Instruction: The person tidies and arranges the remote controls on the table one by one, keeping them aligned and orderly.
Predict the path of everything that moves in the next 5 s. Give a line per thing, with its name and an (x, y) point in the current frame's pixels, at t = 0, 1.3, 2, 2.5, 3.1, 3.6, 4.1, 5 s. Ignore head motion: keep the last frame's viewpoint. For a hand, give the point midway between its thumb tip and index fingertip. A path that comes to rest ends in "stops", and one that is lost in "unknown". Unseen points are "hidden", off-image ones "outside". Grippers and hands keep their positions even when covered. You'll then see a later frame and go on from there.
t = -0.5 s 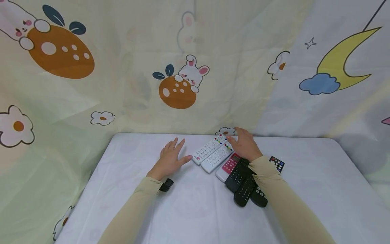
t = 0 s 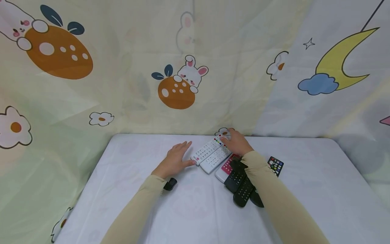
white remote with red logo: (208, 150) (208, 149) (204, 147) (200, 147) (194, 151) (186, 154) (176, 158) (167, 164)
left hand: (194, 153) (200, 158) (195, 158) (190, 158) (184, 164) (177, 168) (168, 173) (163, 180)
right hand: (227, 134) (223, 136) (220, 134) (215, 133) (207, 133) (197, 135) (187, 139) (173, 144)

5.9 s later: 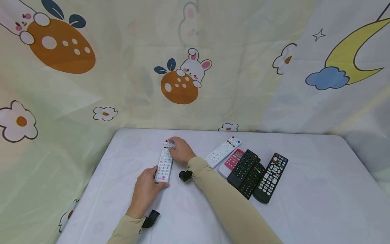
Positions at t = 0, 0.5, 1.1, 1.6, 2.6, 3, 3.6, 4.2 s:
left hand: (163, 176) (162, 177) (162, 172) (166, 166) (186, 155) (197, 154) (208, 156) (210, 159)
right hand: (170, 144) (170, 144) (175, 141) (185, 137) (209, 134) (218, 132) (231, 132) (235, 135)

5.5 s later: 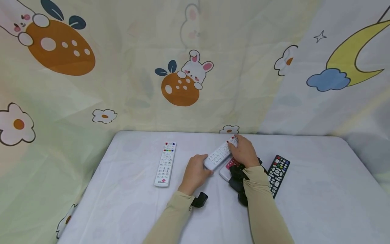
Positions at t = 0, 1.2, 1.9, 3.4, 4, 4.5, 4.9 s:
plain white remote: (220, 154) (216, 153) (209, 155) (187, 164) (183, 165) stops
left hand: (211, 165) (208, 165) (202, 170) (187, 182) (183, 184) stops
right hand: (235, 139) (228, 134) (221, 134) (193, 140) (186, 142) (184, 144) (184, 145)

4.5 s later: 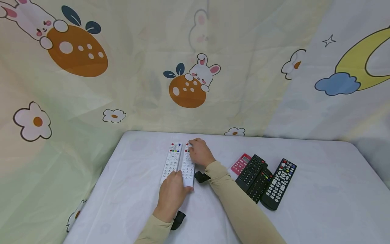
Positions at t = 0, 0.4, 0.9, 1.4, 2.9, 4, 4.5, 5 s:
left hand: (188, 185) (187, 187) (187, 188) (186, 182) (203, 172) (228, 173) (231, 176) (231, 176)
right hand: (190, 145) (190, 146) (190, 146) (190, 146) (219, 143) (247, 144) (249, 147) (248, 153)

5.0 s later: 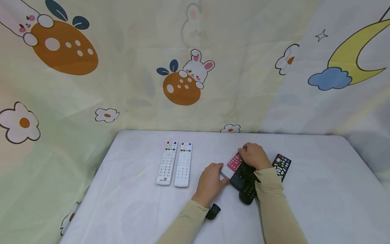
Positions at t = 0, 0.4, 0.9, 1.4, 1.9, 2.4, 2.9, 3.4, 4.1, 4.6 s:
small pink and white remote: (233, 164) (232, 165) (229, 165) (229, 164) (226, 159) (222, 157) (215, 158) (210, 158) (203, 160) (201, 160)
left hand: (227, 174) (227, 173) (227, 173) (226, 170) (222, 166) (217, 165) (213, 166) (208, 168) (202, 173) (201, 174)
right hand: (243, 150) (243, 151) (240, 150) (236, 145) (235, 142) (231, 140) (224, 141) (216, 141) (206, 144) (203, 146)

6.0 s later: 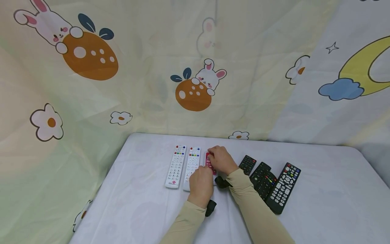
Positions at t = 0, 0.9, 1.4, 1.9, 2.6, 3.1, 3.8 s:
left hand: (208, 176) (216, 174) (221, 176) (225, 176) (232, 180) (234, 182) (235, 184)
right hand: (210, 154) (219, 152) (228, 151) (236, 149) (245, 149) (245, 152) (247, 156)

